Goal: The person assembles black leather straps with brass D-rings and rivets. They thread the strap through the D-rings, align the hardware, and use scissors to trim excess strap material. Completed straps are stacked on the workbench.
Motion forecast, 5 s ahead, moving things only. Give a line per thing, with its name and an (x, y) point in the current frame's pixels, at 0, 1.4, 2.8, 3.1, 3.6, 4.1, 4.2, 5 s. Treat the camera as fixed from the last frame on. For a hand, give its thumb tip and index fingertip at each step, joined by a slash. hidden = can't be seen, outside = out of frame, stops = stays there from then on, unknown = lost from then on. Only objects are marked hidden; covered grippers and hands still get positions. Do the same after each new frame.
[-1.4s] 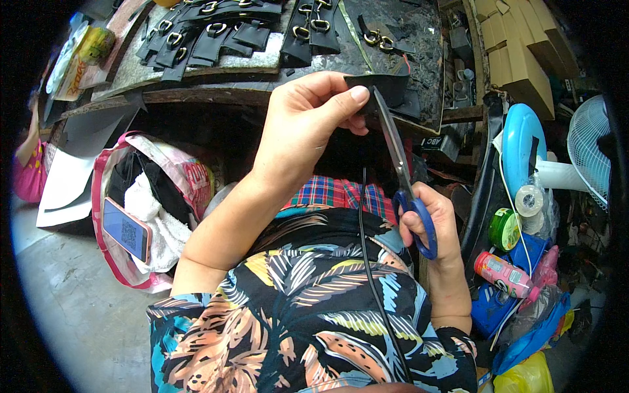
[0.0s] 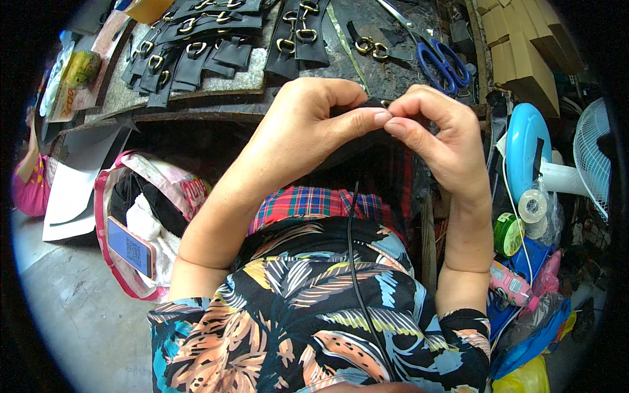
linked brass D-rings with black leather tabs: (383, 104) (365, 108) (366, 114) stops
linked brass D-rings with black leather tabs: (371, 48) (371, 48) (375, 60) (378, 73) (374, 76) (373, 77) (373, 78) (377, 64)
left hand: (386, 119)/(353, 126) (322, 122)/(344, 102) (352, 70)/(366, 48) (336, 74)/(345, 60) (333, 75)/(335, 67) (332, 75)/(334, 68) (331, 77)/(334, 70) (366, 60)/(379, 46)
right hand: (387, 126)/(392, 118) (394, 125)/(396, 116) (404, 78)/(401, 53) (410, 90)/(410, 72) (412, 91)/(413, 76) (412, 95)/(415, 84) (421, 93)/(416, 80) (378, 68)/(367, 46)

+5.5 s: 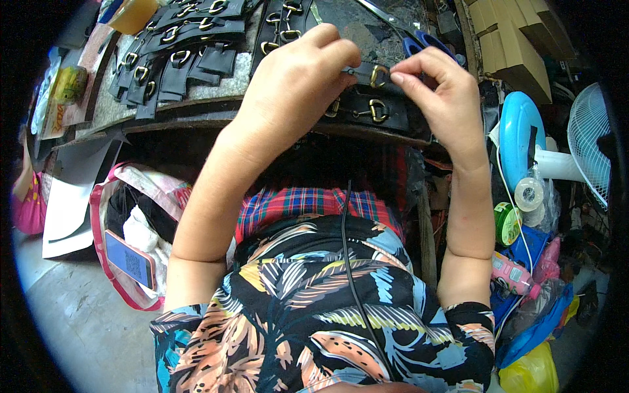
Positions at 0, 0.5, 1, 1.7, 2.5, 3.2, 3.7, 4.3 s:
linked brass D-rings with black leather tabs: (358, 73) (357, 76) (359, 73) (360, 72) (360, 73) (361, 76) (361, 73) (331, 73)
left hand: (347, 76)/(351, 57) (341, 78)/(340, 69) (334, 79)/(332, 71) (330, 73)/(326, 65) (337, 88)/(330, 64) (330, 85)/(326, 74) (292, 60)/(298, 41) (315, 78)/(309, 67)
right hand: (397, 75)/(398, 69) (396, 84)/(403, 73) (388, 83)/(386, 68) (387, 82)/(379, 71) (384, 122)/(359, 107) (384, 93)/(374, 78) (401, 94)/(398, 81) (340, 74)/(336, 60)

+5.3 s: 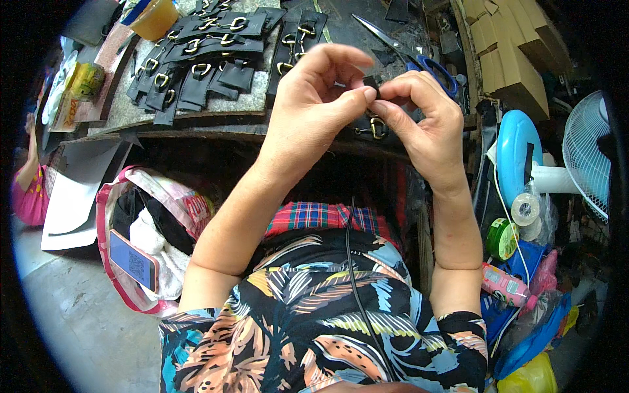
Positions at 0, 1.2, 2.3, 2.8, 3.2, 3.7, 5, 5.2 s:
blue-handled scissors: (412, 57) (412, 57) (412, 57) (412, 57) (412, 57) (431, 91) (461, 102) (445, 73)
linked brass D-rings with black leather tabs: (374, 90) (397, 98) (383, 100) (383, 110) (351, 105) (346, 75) (358, 92) (363, 98)
left hand: (372, 94)/(369, 70) (381, 104)/(375, 103) (375, 104)/(373, 106) (378, 114)/(371, 109) (370, 105)/(363, 103) (350, 76)/(354, 77) (359, 79)/(359, 61) (347, 54)/(327, 19)
right hand: (372, 106)/(383, 97) (397, 104)/(400, 97) (387, 110)/(381, 98) (387, 105)/(387, 99) (405, 85)/(404, 84) (431, 129)/(437, 106) (439, 139)/(442, 132) (396, 132)/(416, 97)

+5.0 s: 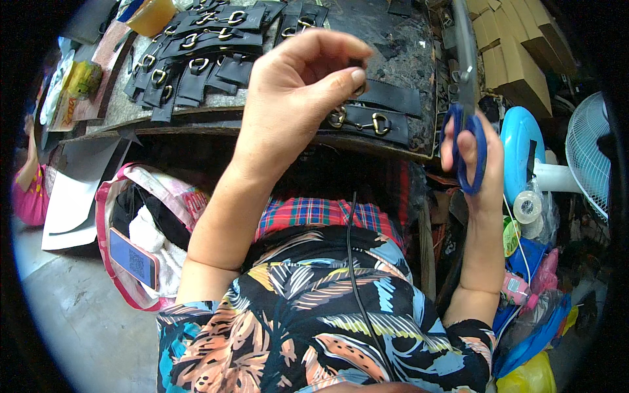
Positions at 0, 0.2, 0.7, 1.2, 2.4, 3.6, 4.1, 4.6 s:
blue-handled scissors: (465, 98) (450, 69) (422, 61) (447, 71) (452, 53) (414, 156) (431, 127) (406, 49)
linked brass D-rings with black leather tabs: (360, 86) (365, 93) (390, 76) (377, 111) (376, 101) (332, 80) (341, 88) (343, 95)
left hand: (361, 73)/(360, 54) (349, 47)/(328, 12) (319, 35)/(284, 17) (355, 76)/(361, 50) (381, 108)/(372, 105) (352, 85)/(336, 36) (354, 80)/(334, 47) (357, 95)/(353, 61)
right hand: (443, 136)/(446, 128) (399, 128)/(420, 92) (359, 109)/(390, 77) (406, 114)/(410, 97) (391, 93)/(405, 73) (403, 201)/(421, 181) (420, 146)/(428, 151) (407, 74)/(417, 59)

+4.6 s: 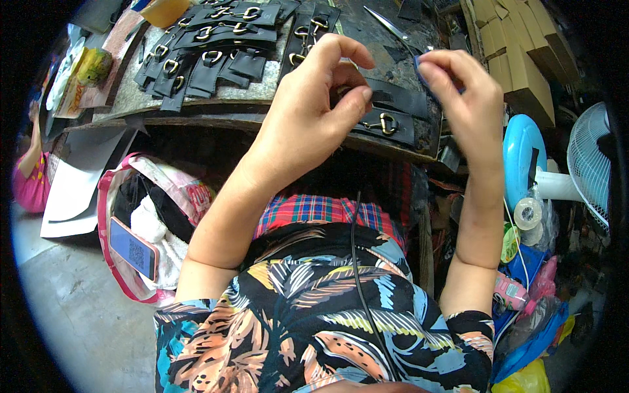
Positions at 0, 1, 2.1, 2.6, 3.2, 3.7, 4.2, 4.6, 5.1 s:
linked brass D-rings with black leather tabs: (352, 93) (394, 106) (368, 94) (369, 95) (377, 94) (376, 93) (368, 89) (386, 96) (384, 104)
left hand: (366, 95)/(363, 61) (386, 107)/(382, 99) (336, 91)/(330, 84) (340, 94)/(338, 83) (327, 90)/(339, 77) (339, 92)/(341, 76) (342, 90)/(341, 77) (352, 91)/(356, 83) (343, 91)/(353, 75)
right hand: (414, 76)/(424, 63) (399, 99)/(396, 97) (413, 104)/(424, 112) (391, 110)/(397, 92) (412, 107)/(414, 97) (407, 106)/(411, 85) (394, 100)/(401, 87) (401, 91)/(390, 83) (388, 111)/(390, 101)

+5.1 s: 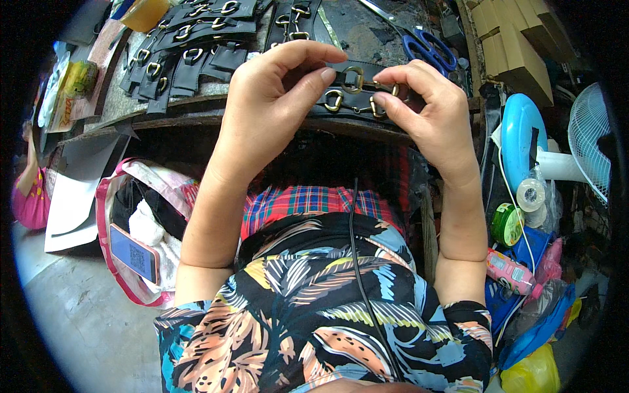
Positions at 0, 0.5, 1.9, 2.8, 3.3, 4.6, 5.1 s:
linked brass D-rings with black leather tabs: (374, 86) (370, 88) (371, 90) (361, 74) stops
left hand: (328, 76)/(338, 60) (337, 88)/(350, 61) (340, 95)/(343, 80) (326, 76)/(333, 68) (313, 78)/(313, 69) (346, 111)/(344, 100) (331, 113)/(337, 104)
right hand: (378, 93)/(380, 83) (384, 87)/(382, 77) (391, 107)/(387, 84) (392, 78)/(391, 64) (405, 90)/(403, 78) (377, 118)/(398, 109) (377, 109)/(399, 102)

